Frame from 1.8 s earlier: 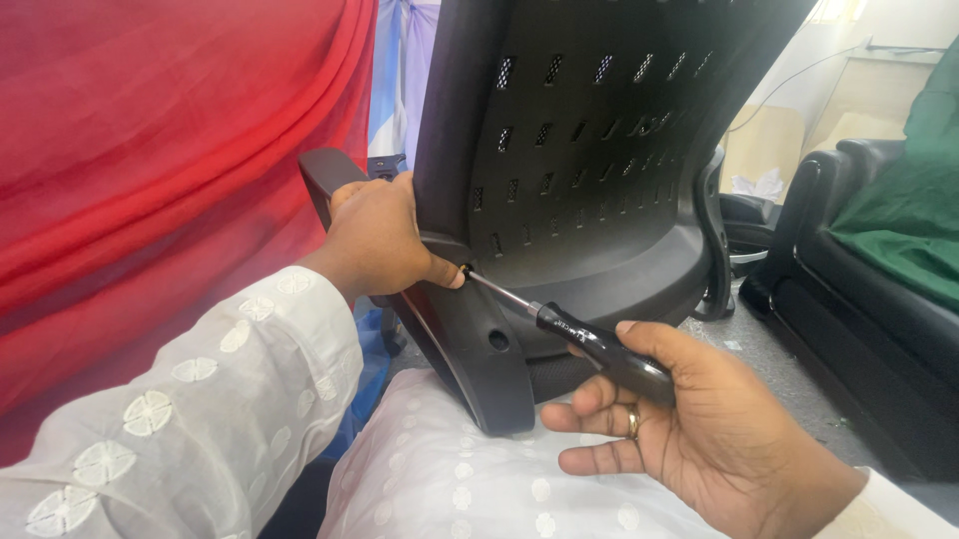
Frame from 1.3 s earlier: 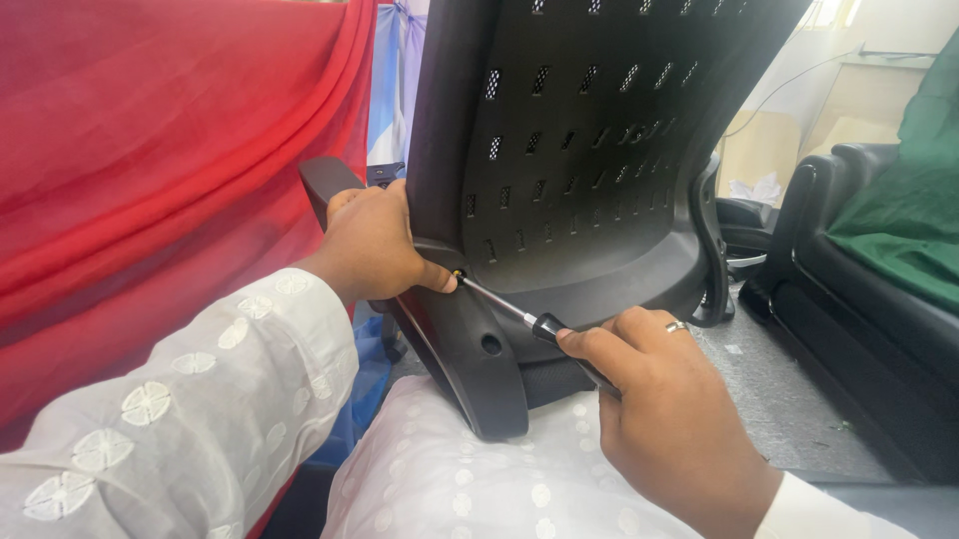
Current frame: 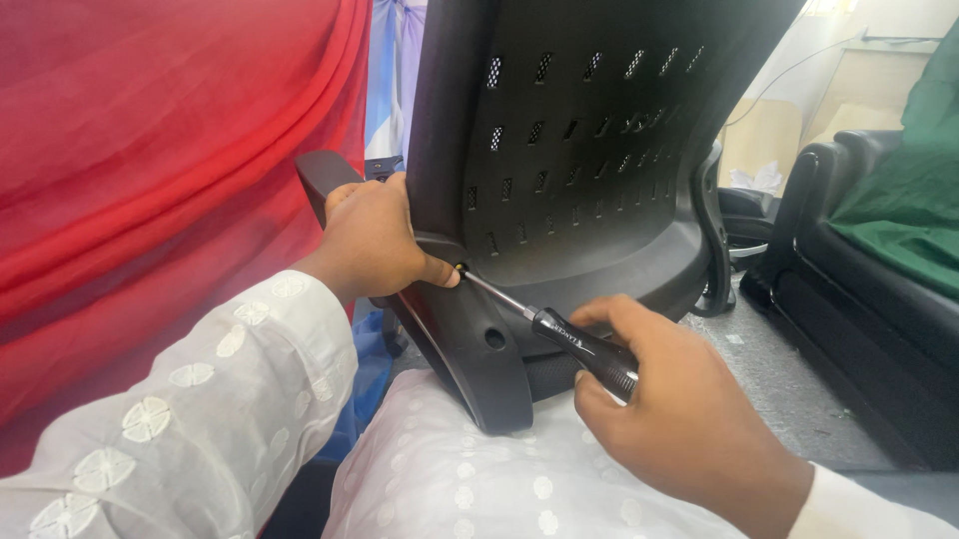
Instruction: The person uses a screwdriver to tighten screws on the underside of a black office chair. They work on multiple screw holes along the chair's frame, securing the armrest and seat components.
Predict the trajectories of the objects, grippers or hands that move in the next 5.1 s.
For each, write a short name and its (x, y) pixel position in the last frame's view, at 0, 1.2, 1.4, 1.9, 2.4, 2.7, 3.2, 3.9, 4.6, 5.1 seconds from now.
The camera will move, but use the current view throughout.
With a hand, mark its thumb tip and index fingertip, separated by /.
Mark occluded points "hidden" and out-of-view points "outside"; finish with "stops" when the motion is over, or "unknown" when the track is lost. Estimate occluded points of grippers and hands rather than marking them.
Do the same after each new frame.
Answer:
right hand: (598, 383)/(586, 326) (608, 378)/(583, 320) (586, 362)/(584, 324) (588, 354)/(567, 323) (603, 396)/(570, 339) (609, 361)/(591, 337) (590, 394)/(571, 338) (615, 349)/(591, 348) (578, 387)/(574, 371) (610, 386)/(616, 336)

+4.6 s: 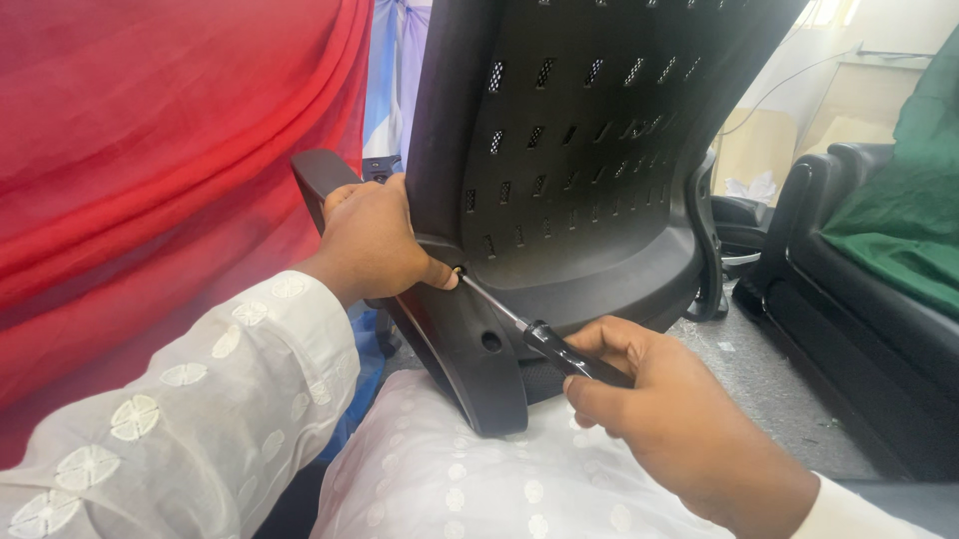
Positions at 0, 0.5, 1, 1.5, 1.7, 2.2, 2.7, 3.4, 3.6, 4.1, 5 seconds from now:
black-handled screwdriver: (554, 349) (567, 329) (574, 333) (554, 339) (547, 333) (564, 339) (556, 333) (556, 352) (568, 339) (564, 341) (568, 335)
right hand: (573, 390)/(569, 374) (605, 389)/(611, 339) (645, 326)/(577, 357) (574, 388)/(555, 337) (583, 390)/(548, 345) (606, 385)/(595, 340) (573, 358)/(547, 336) (590, 396)/(566, 346) (617, 356)/(597, 350) (579, 386)/(570, 355) (625, 339)/(567, 358)

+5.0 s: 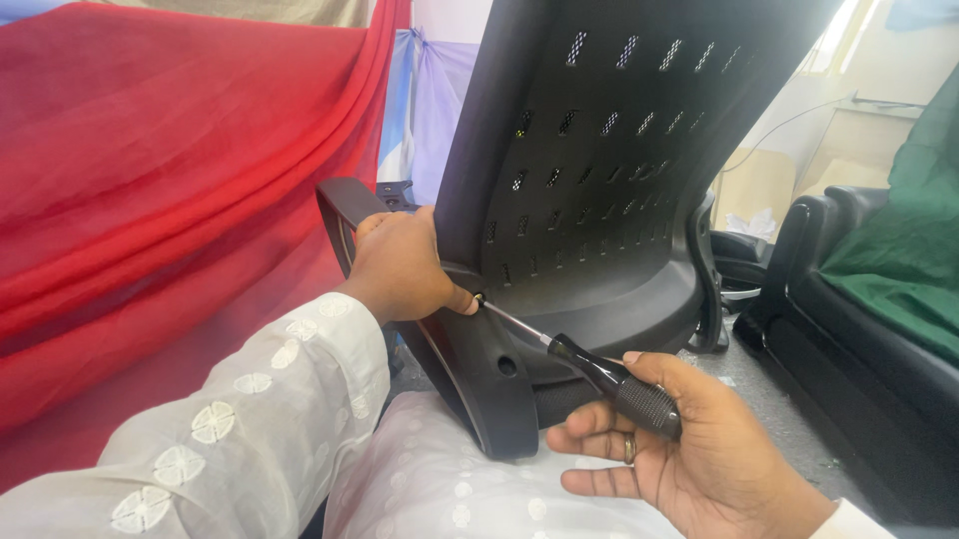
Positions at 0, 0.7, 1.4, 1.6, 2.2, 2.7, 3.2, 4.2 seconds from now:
right hand: (631, 364)/(576, 380) (611, 404)/(578, 345) (627, 357)/(576, 379) (628, 364)/(569, 393) (614, 389)/(588, 338) (637, 383)/(616, 376) (614, 360)/(593, 371) (622, 397)/(607, 366)

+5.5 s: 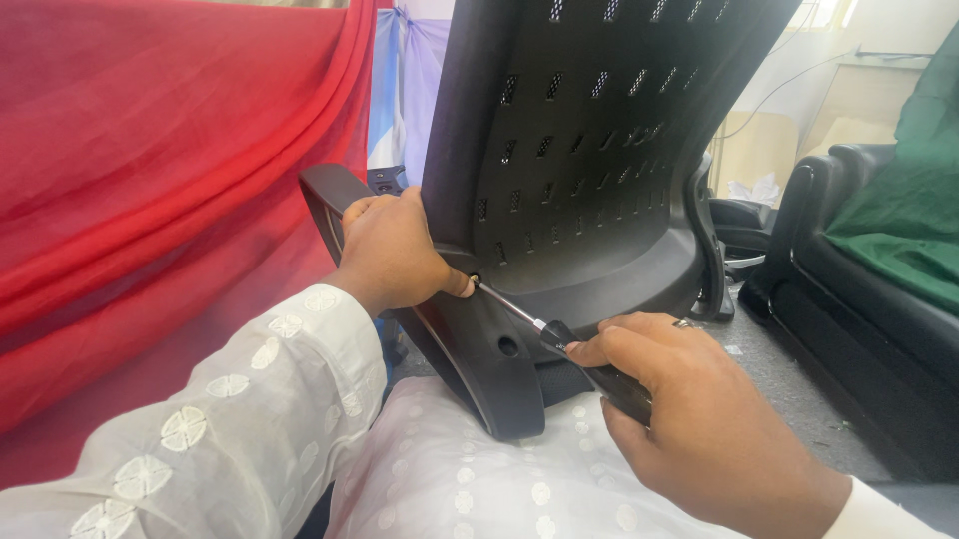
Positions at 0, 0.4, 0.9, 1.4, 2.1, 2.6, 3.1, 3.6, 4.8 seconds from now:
black-handled screwdriver: (560, 338) (578, 339) (575, 327) (566, 347) (578, 336) (560, 363) (580, 364) (585, 355) (585, 357)
right hand: (607, 400)/(577, 350) (597, 398)/(596, 346) (589, 377)/(578, 337) (618, 412)/(582, 354) (617, 341)/(587, 328) (593, 430)/(570, 411) (636, 379)/(590, 380) (630, 347)/(595, 370) (605, 383)/(588, 358)

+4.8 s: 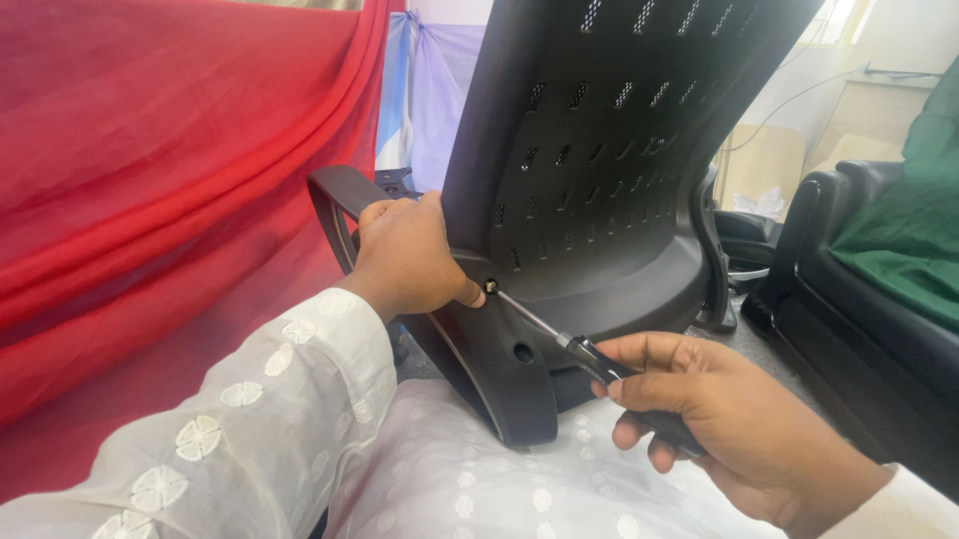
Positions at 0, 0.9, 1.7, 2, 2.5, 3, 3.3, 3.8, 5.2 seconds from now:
black-handled screwdriver: (596, 362) (582, 324) (592, 348) (579, 335) (605, 351) (585, 325) (596, 346) stops
right hand: (617, 389)/(599, 364) (636, 367)/(601, 330) (614, 363)/(601, 364) (616, 380)/(592, 340) (636, 340)/(606, 357) (631, 352)/(631, 331) (620, 354)/(611, 353) (605, 366)/(604, 360) (614, 345)/(603, 362)

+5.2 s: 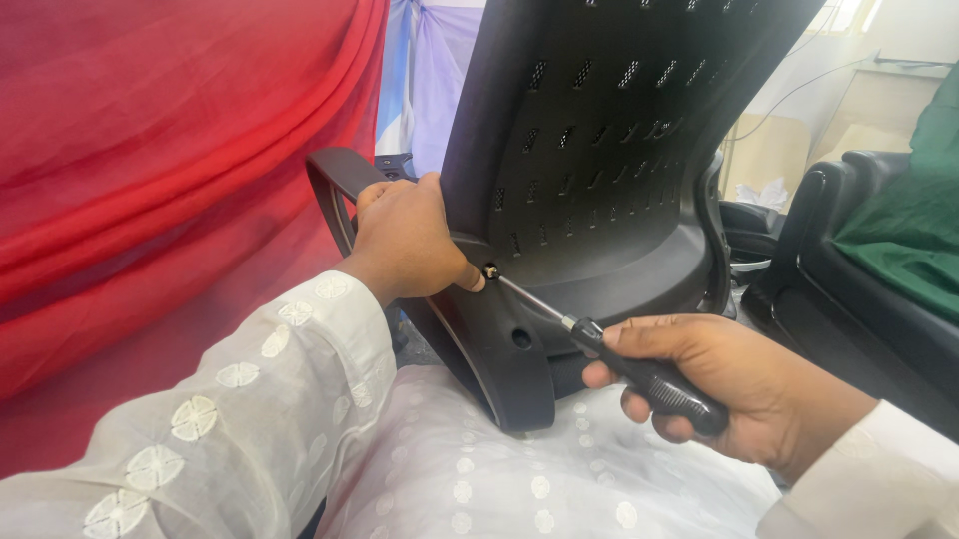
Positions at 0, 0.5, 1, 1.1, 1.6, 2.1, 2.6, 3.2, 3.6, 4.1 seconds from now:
black-handled screwdriver: (596, 341) (597, 325) (601, 340) (603, 340) (579, 325) (602, 341) (595, 332) (597, 345) (593, 325) (604, 343)
right hand: (615, 334)/(603, 351) (608, 343)/(611, 333) (615, 325)/(600, 346) (625, 318)/(613, 342) (603, 359)/(612, 344) (621, 320)/(606, 342) (620, 354)/(630, 342) (604, 333)/(601, 348) (609, 363)/(610, 341) (628, 323)/(599, 353)

